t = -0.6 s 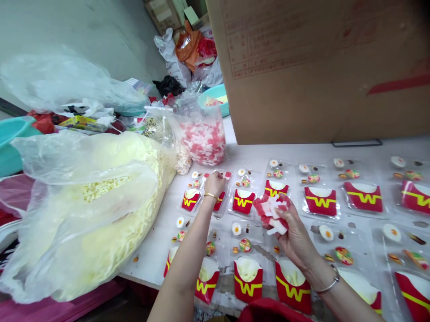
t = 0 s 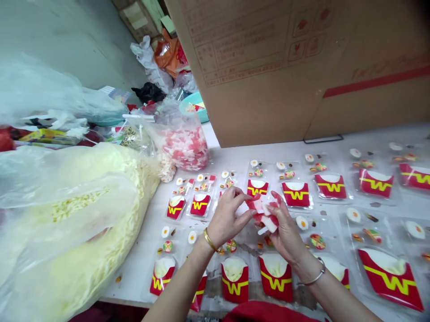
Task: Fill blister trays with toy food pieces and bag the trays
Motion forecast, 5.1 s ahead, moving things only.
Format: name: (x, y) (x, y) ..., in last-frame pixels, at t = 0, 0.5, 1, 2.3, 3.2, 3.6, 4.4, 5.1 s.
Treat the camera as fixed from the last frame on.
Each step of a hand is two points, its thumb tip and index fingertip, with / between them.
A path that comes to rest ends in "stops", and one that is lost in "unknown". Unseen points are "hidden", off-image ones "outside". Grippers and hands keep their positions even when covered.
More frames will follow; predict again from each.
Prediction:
first handful of red-and-white toy popsicles: (266, 213) (276, 208) (274, 210) (306, 195) (322, 197) (344, 199) (349, 207) (385, 210)
red-and-white toy popsicle: (251, 205) (242, 181) (239, 175) hidden (240, 171) (240, 171) (240, 171) hidden
red-and-white toy popsicle: hidden hidden hidden hidden (308, 185) (303, 158) (298, 160) (298, 160)
left hand: (256, 211)/(254, 201) (244, 182)/(242, 179) (240, 171)/(243, 169) (276, 161)/(273, 159) (312, 184)/(304, 186) (306, 155)/(303, 154) (368, 194)/(358, 193) (330, 147)/(330, 147)
right hand: (270, 205)/(274, 190) (281, 201)/(286, 187) (280, 204)/(283, 188) (314, 193)/(317, 179) (330, 194)/(335, 181) (353, 196)/(355, 184) (353, 204)/(357, 189) (399, 203)/(379, 189)

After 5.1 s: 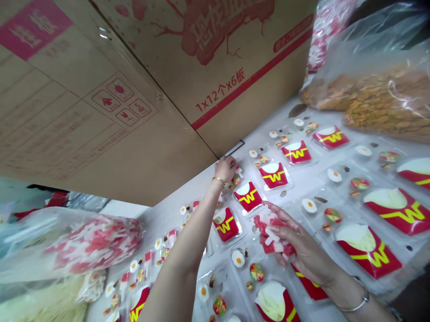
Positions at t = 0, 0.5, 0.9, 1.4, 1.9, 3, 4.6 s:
first handful of red-and-white toy popsicles: (273, 233) (281, 229) (304, 217) (320, 212) (329, 224) hidden (388, 209)
left hand: (236, 165)/(236, 164) (281, 202)/(273, 205) (266, 144)/(263, 147) (268, 154)/(270, 158) (255, 204)/(255, 199) (288, 122)/(286, 119) (356, 145)/(345, 152)
right hand: (273, 225)/(268, 203) (280, 216)/(283, 191) (303, 203)/(294, 195) (318, 197)/(310, 193) (329, 208)/(320, 199) unknown

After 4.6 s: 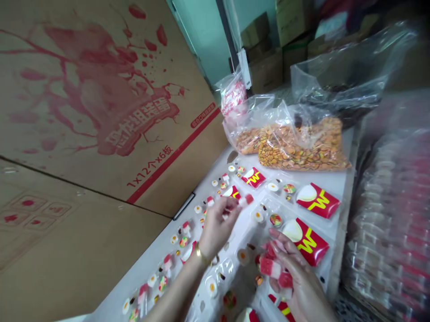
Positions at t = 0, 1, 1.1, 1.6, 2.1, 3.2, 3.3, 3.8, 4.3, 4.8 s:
first handful of red-and-white toy popsicles: (275, 265) (300, 240) (300, 237) (324, 246) (328, 242) (316, 256) (315, 258) (295, 317) outside outside
red-and-white toy popsicle: (246, 201) hidden hidden (284, 180) (282, 174) (287, 178) stops
red-and-white toy popsicle: hidden hidden hidden hidden hidden (267, 198) (268, 199) (274, 205) stops
left hand: (241, 208)/(239, 213) (270, 184)/(267, 185) (279, 195)/(275, 196) (288, 174)/(286, 175) (291, 172)/(292, 173) (270, 197)/(269, 194) (278, 201)/(274, 200) (277, 281)/(274, 281) (260, 236)/(258, 227) outside/(262, 319)
right hand: (275, 244)/(275, 234) (311, 222)/(307, 213) (311, 222)/(307, 213) (341, 228)/(334, 217) (345, 224)/(335, 216) (328, 237)/(319, 226) (331, 236)/(320, 221) (305, 281)/(299, 245) (338, 277)/(306, 251) (308, 298)/(283, 263)

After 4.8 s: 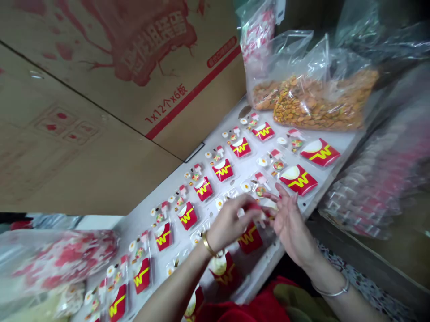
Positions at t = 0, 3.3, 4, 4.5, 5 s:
second handful of red-and-white toy popsicles: hidden outside outside (226, 286) (226, 281)
red-and-white toy popsicle: hidden hidden hidden (196, 235) (213, 233)
left hand: (259, 211)/(258, 208) outside outside (190, 252)/(191, 245) (205, 242)/(199, 230)
right hand: (295, 195)/(279, 184) outside outside (224, 275)/(226, 275) (224, 270)/(230, 270)

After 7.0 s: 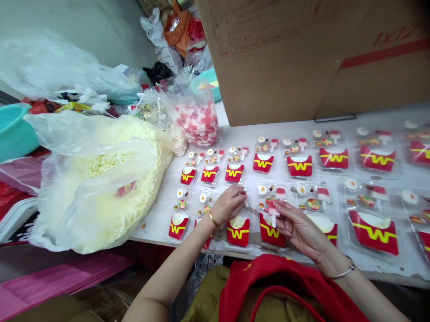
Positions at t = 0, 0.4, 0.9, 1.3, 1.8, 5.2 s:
second handful of red-and-white toy popsicles: (272, 211) (263, 210) (245, 213) (240, 216) (224, 219) hidden
red-and-white toy popsicle: hidden hidden (240, 209) (215, 201) (218, 206) (218, 206)
left hand: (243, 203)/(250, 202) (241, 206)/(248, 204) (234, 219)/(240, 210) (213, 212)/(216, 206) (219, 226)/(224, 227) (167, 239)/(156, 228)
right hand: (277, 206)/(274, 203) (270, 204)/(270, 203) (245, 207)/(245, 214) (239, 209)/(238, 212) (224, 214)/(224, 210) unknown

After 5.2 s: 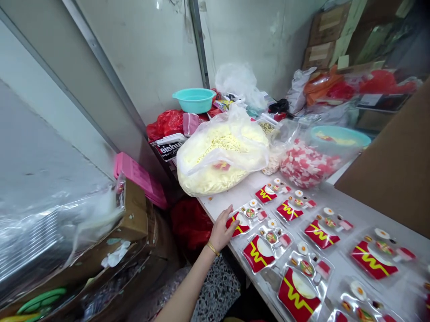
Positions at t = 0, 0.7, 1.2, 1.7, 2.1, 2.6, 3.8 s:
left hand: (237, 222)/(234, 207) (209, 198)/(209, 196) (236, 210)/(238, 206) (245, 216)/(244, 210) (253, 224)/(253, 217) (230, 210)/(227, 206) (233, 227)/(233, 218)

